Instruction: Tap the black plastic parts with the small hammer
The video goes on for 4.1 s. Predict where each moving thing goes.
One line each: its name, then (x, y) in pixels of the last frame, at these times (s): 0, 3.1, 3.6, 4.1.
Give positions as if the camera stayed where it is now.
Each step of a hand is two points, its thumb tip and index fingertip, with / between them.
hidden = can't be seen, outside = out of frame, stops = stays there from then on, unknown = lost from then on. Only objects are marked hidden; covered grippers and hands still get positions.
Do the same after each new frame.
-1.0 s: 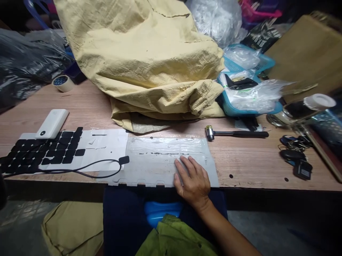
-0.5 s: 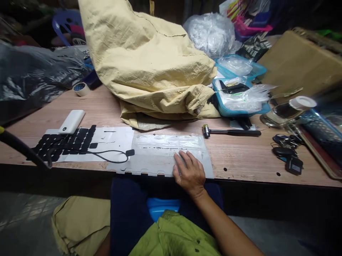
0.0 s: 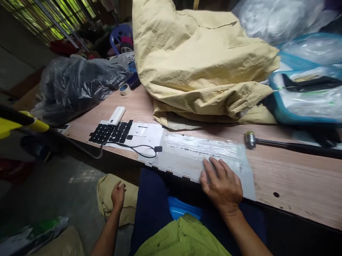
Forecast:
left hand: (122, 182)/(121, 180) (143, 155)/(143, 154) (148, 152)/(149, 151) (174, 202)/(172, 191)

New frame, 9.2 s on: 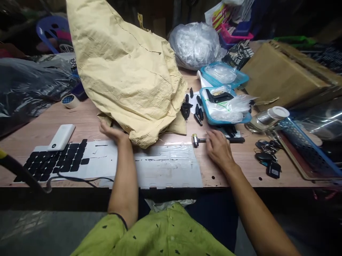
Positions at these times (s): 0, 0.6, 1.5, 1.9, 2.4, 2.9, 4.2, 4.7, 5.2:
small hammer: (216, 140) (217, 140) (214, 142) (215, 143) (213, 147) (179, 171) (206, 146) stops
black plastic part: hidden hidden (176, 153) (171, 142) (164, 154) (162, 152) (165, 155) hidden hidden
left hand: (104, 124)/(100, 118) (145, 128)/(152, 123) (163, 131)/(162, 130) (168, 147)/(168, 143) (162, 156)/(162, 151) (164, 154)/(164, 151) (162, 160)/(164, 158) unknown
right hand: (205, 138)/(200, 129) (209, 143)/(205, 136) (208, 140)/(207, 138) (208, 140)/(209, 138) (208, 144)/(208, 145) (179, 173)/(174, 160) (201, 143)/(199, 140) stops

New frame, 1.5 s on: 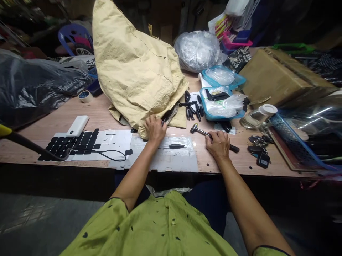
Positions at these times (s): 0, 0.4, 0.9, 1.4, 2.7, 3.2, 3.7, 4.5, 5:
small hammer: (213, 137) (214, 138) (211, 141) (178, 160) (205, 141) stops
black plastic part: (177, 146) (173, 136) (166, 146) (164, 144) (167, 147) hidden hidden hidden hidden
left hand: (166, 126)/(165, 125) (169, 141)/(170, 137) (164, 149)/(164, 144) (166, 147)/(166, 144) (164, 151)/(165, 149) unknown
right hand: (207, 136)/(207, 134) (207, 136)/(208, 135) (207, 139)/(207, 140) (179, 162)/(174, 151) (201, 139)/(199, 135) stops

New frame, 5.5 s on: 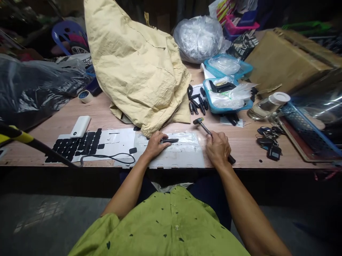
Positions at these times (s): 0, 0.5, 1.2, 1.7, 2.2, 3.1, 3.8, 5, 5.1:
small hammer: (213, 139) (185, 149) (202, 142) (209, 133) (210, 133) (210, 134) (210, 134) (190, 152) (197, 149)
black plastic part: (169, 141) (169, 139) (171, 139) (191, 200) hidden hidden hidden hidden hidden
black plastic part: hidden hidden hidden hidden hidden (140, 137) (174, 143) stops
left hand: (169, 142)/(169, 137) (171, 142)/(170, 140) (170, 141)/(168, 140) (183, 191)/(184, 186) (180, 194)/(181, 186) (139, 139)/(140, 139) (173, 145)/(173, 140) stops
right hand: (209, 136)/(206, 133) (185, 152)/(180, 143) (197, 140)/(194, 134) (203, 131)/(202, 128) (204, 132)/(203, 128) (204, 131)/(204, 129) (203, 131)/(202, 128) (191, 154)/(186, 146) (196, 149)/(191, 141)

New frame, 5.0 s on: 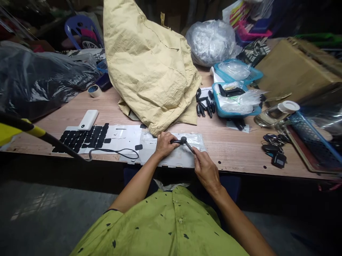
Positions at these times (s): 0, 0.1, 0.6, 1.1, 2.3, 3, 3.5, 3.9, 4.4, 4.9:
small hammer: (194, 154) (202, 151) (215, 138) (215, 137) (215, 138) (215, 138) (216, 138) (215, 143) (191, 159) (192, 159)
left hand: (178, 144)/(178, 141) (178, 144)/(178, 142) (180, 148)/(179, 147) (169, 177)/(171, 170) (158, 108)/(159, 105) (166, 110)/(164, 108) (173, 147)/(175, 144) (176, 149)/(176, 144) stops
right hand: (196, 156)/(190, 147) (200, 151)/(196, 143) (209, 134)/(208, 130) (209, 134)/(208, 129) (209, 135)/(208, 131) (209, 135)/(208, 130) (209, 135)/(208, 131) (210, 139)/(207, 137) (193, 161)/(186, 152) (195, 162)/(188, 152)

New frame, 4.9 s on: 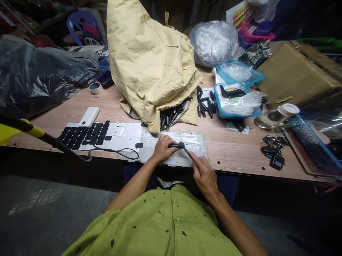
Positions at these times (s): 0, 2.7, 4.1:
small hammer: (192, 159) (215, 135) (214, 138)
left hand: (176, 148)/(178, 145) (169, 181)/(175, 180) (168, 119)/(164, 117)
right hand: (194, 162)/(187, 152) (208, 134)/(207, 129) (208, 134)/(208, 130)

